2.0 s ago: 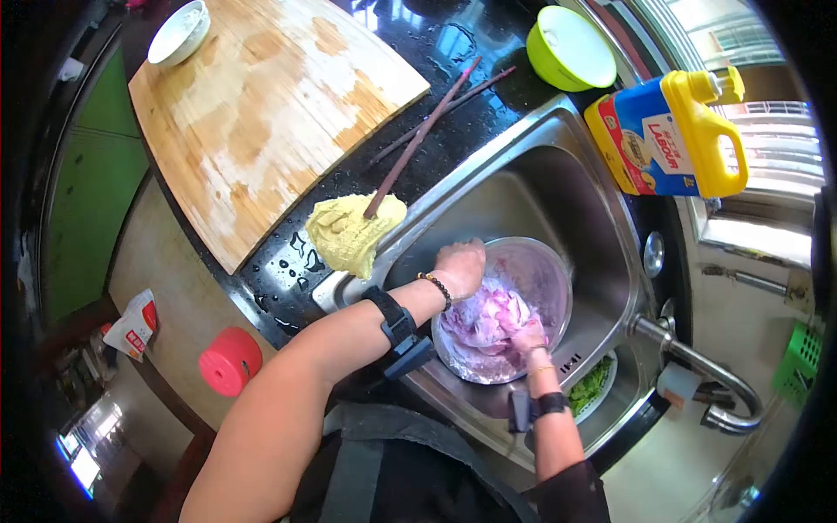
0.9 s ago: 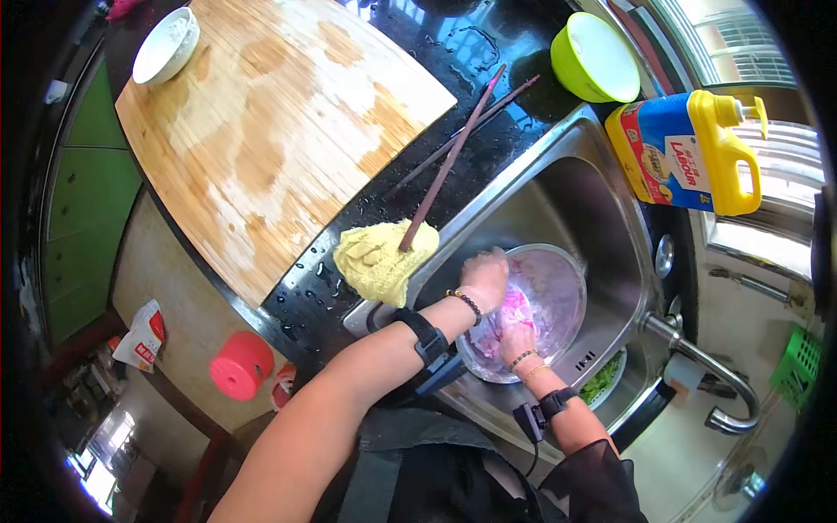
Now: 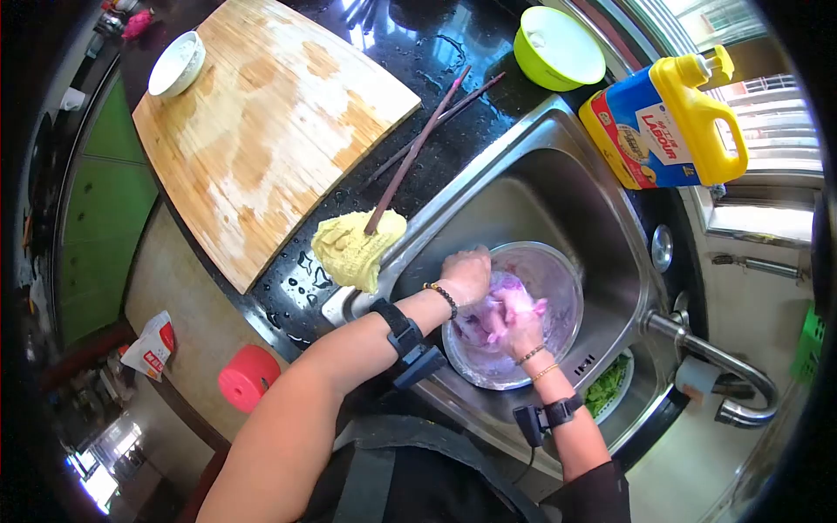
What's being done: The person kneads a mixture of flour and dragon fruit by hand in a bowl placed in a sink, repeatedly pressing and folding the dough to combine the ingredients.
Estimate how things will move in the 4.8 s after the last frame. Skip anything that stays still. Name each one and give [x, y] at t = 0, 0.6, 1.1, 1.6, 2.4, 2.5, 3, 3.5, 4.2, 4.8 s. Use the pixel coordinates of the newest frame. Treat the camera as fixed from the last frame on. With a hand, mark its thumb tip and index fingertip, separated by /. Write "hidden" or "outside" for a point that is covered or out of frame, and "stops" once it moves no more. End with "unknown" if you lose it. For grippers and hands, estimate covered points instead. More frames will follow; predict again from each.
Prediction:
pink dragon fruit dough: [500, 311] [513, 337] [510, 329] [514, 307] [517, 318] [518, 320] [526, 323] [520, 309] [512, 315] [505, 312]
right hand: [490, 312]/[495, 303] [485, 350]/[495, 344] [488, 358]/[485, 341] [471, 317]/[474, 305] [474, 352]/[476, 351] [484, 362]/[485, 361] [518, 351]/[534, 346] [482, 328]/[487, 326] [533, 297]/[530, 305] [503, 301]/[518, 281]

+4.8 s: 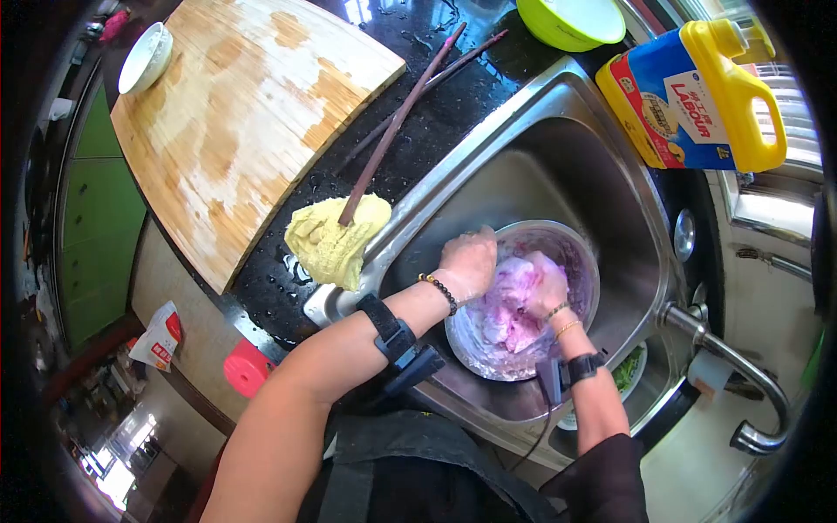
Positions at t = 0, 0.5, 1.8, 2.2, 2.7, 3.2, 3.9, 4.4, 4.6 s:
pink dragon fruit dough: [513, 301] [515, 322] [512, 310] [501, 315] [512, 327] [520, 300] [510, 299] [535, 308] [540, 338]
right hand: [510, 289]/[527, 266] [502, 344]/[522, 332] [511, 295]/[523, 286] [492, 313]/[498, 304] [488, 343]/[497, 334] [478, 290]/[483, 274] [529, 245]/[528, 256] [475, 319]/[486, 315] [504, 362]/[514, 355]

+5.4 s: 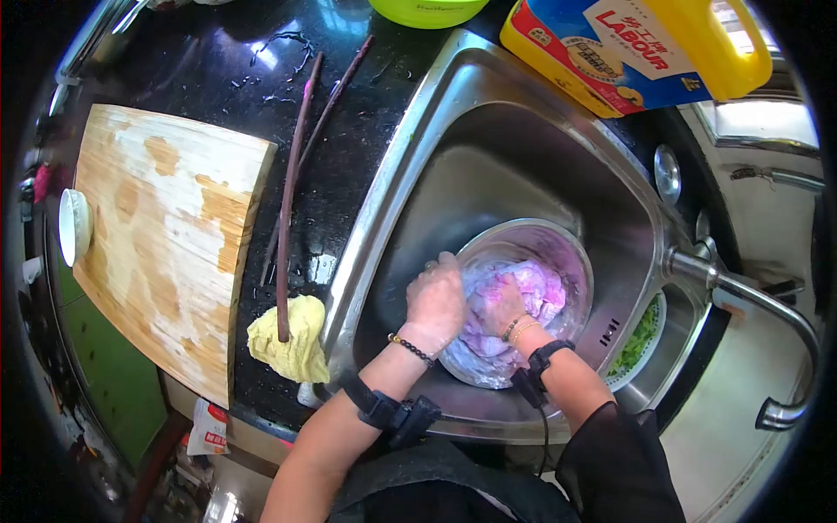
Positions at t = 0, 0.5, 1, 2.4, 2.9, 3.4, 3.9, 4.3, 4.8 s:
pink dragon fruit dough: [526, 298] [504, 315] [522, 311] [493, 316] [495, 325] [512, 315] [511, 291] [510, 279] [500, 311]
steel mixing bowl: [514, 302] [511, 314] [502, 319] [508, 317] [506, 320] [504, 319] [503, 314] [506, 316] [507, 321]
right hand: [473, 312]/[478, 311] [504, 286]/[517, 271] [521, 324]/[541, 302] [480, 327]/[484, 310] [481, 315]/[493, 288] [517, 350]/[530, 334] [493, 318]/[493, 315] [493, 296]/[494, 292] [509, 277]/[524, 260]

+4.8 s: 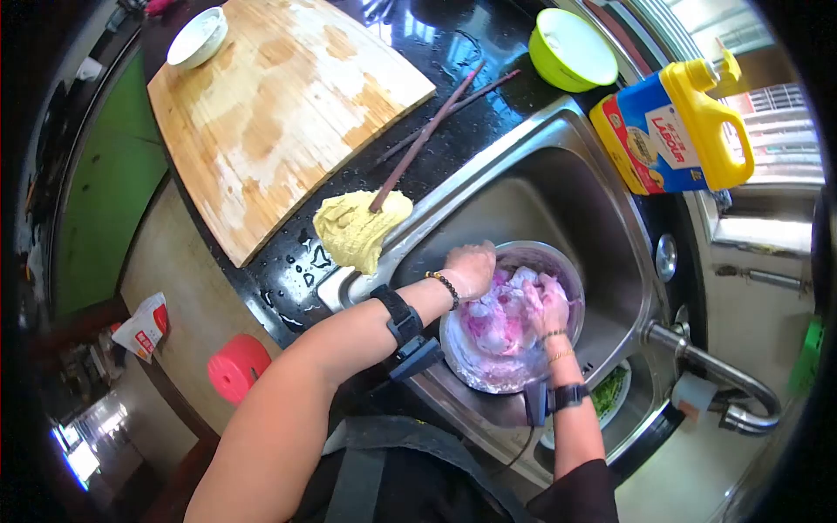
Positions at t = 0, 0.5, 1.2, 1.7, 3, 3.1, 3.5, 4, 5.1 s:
pink dragon fruit dough: [504, 315] [506, 333] [501, 331] [514, 312] [509, 328] [509, 318] [519, 302] [504, 317] [508, 327]
right hand: [524, 287]/[537, 282] [490, 332]/[501, 323] [464, 346]/[463, 332] [482, 296]/[487, 278] [479, 352]/[479, 334] [472, 342]/[474, 320] [469, 291]/[471, 270] [510, 300]/[525, 293] [462, 320]/[467, 312]

